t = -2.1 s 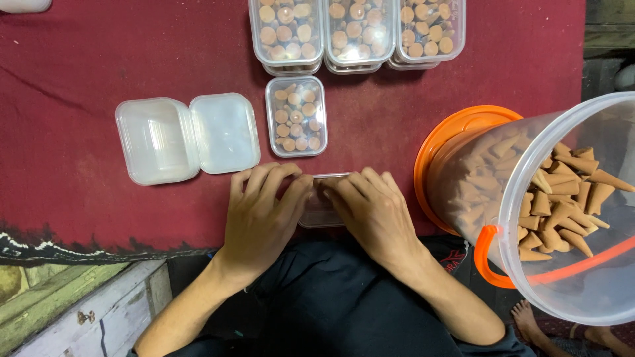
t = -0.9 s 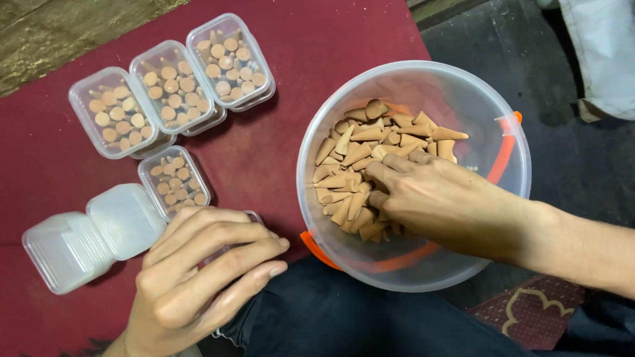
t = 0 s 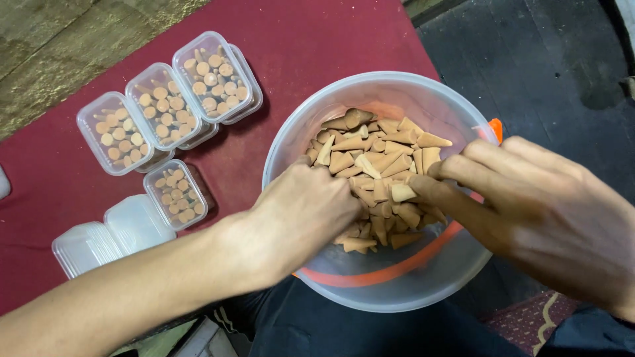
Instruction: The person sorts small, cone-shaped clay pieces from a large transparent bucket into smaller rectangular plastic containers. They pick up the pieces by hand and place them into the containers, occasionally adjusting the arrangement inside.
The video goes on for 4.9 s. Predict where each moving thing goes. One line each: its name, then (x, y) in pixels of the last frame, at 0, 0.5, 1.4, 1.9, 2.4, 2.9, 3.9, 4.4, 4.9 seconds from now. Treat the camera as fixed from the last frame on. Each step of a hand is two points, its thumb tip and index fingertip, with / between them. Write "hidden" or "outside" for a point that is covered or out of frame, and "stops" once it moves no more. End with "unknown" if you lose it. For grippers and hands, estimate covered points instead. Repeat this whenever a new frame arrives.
pale tan clay cone: (402, 192) (399, 201) (400, 197) (368, 216) (236, 318) (231, 247) (236, 227) stops
tan clay cone: hidden hidden hidden (282, 277) (135, 305) (197, 262) (186, 252) (181, 247) hidden
left hand: (322, 198)/(313, 227) (319, 211)/(316, 226) (337, 219)/(324, 209) (268, 285)/(281, 257) (126, 318)/(129, 302) (195, 258)/(194, 256) (210, 239)/(209, 238) (186, 255)/(174, 246) (182, 304)/(175, 291)
right hand: (448, 196)/(420, 178) (458, 195)/(404, 177) (460, 191)/(419, 187) (391, 240)/(381, 229) outside/(209, 347) (224, 266)/(212, 255) (231, 233)/(229, 235) (221, 251)/(210, 248) (341, 314)/(320, 298)

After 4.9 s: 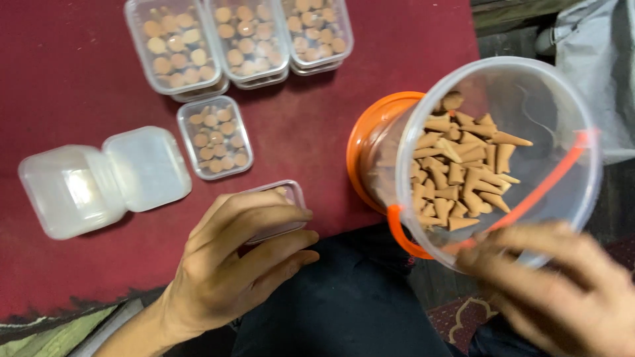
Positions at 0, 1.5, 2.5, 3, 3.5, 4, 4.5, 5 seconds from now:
tan clay cone: hidden hidden (597, 178) (591, 188) (564, 197) (437, 232) (301, 270) (262, 214)
tan clay cone: hidden hidden hidden (532, 167) (567, 165) (372, 229) (256, 233) hidden
left hand: (314, 250)/(310, 234) (515, 176)/(518, 156) (442, 136)/(446, 152) (530, 169)/(521, 159) (532, 197)/(550, 163) (358, 217)/(363, 200) (247, 232)/(244, 220) (238, 219)/(233, 226)
right hand: (483, 274)/(465, 257) (539, 170)/(533, 166) (601, 198)/(591, 187) (594, 200)/(607, 179) (574, 209)/(593, 189) (480, 250)/(475, 223) (336, 293)/(329, 261) (284, 221)/(284, 221)

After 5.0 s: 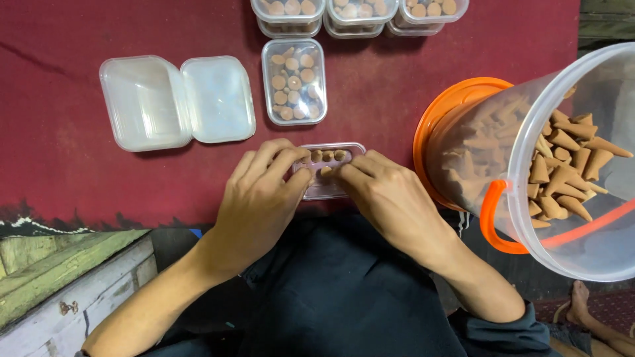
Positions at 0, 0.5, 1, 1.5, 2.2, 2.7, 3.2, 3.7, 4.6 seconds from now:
left hand: (308, 171)/(302, 176) (301, 162)/(302, 164) (300, 160)/(304, 156) (308, 167)/(305, 161) (309, 176)/(317, 167) (357, 204)/(347, 190) (499, 220)/(495, 204) outside (504, 132)/(504, 160)
right hand: (347, 184)/(348, 184) (331, 171)/(332, 179) (323, 173)/(330, 179) (323, 173)/(330, 183) (345, 182)/(342, 174) (464, 297)/(416, 260) outside outside/(632, 174) outside

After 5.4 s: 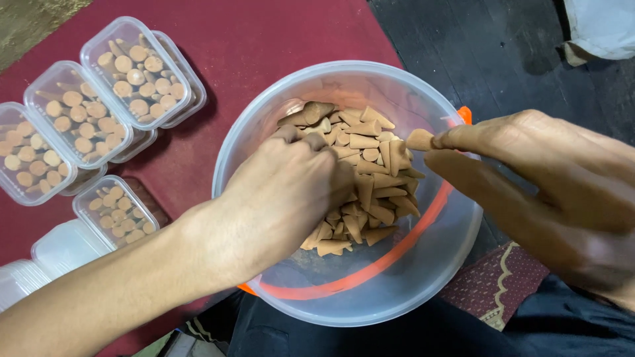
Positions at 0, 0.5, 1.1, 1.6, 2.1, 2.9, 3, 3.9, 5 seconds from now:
tan clay cone: (505, 125) (548, 119) (527, 146) (515, 154) (499, 155) (375, 216) (351, 225) (115, 354) hidden
pale tan clay cone: hidden hidden hidden hidden hidden (298, 234) (276, 255) (112, 322) (175, 269)
left hand: (308, 173)/(318, 192) (389, 184)/(387, 199) (373, 183)/(393, 198) (368, 187)/(377, 198) (354, 190)/(325, 207) (269, 242)/(281, 215) (250, 265)/(254, 240) (115, 328)/(101, 323) (174, 273)/(178, 265)

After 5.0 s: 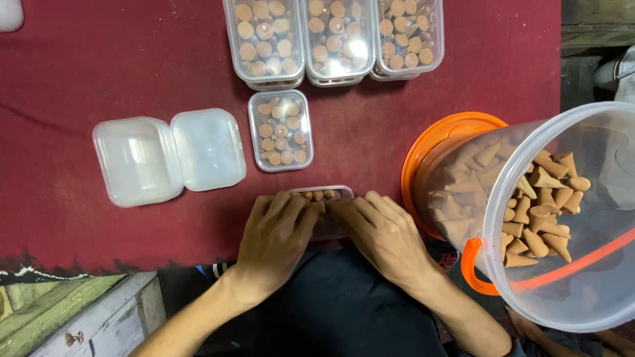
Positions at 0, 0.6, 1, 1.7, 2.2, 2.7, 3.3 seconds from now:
pale tan clay cone: (319, 207) (336, 208) hidden hidden hidden hidden hidden
tan clay cone: hidden hidden hidden hidden hidden (627, 185) (627, 165)
left hand: (307, 211)/(317, 205) (353, 253)/(348, 247) (466, 294)/(464, 281) outside outside (615, 219)/(634, 184) (599, 170)/(623, 147)
right hand: (337, 221)/(344, 220) (391, 347)/(360, 319) (615, 292)/(628, 257) (571, 181)/(556, 167) (570, 181)/(558, 186) outside/(628, 197) (620, 198)/(595, 172)

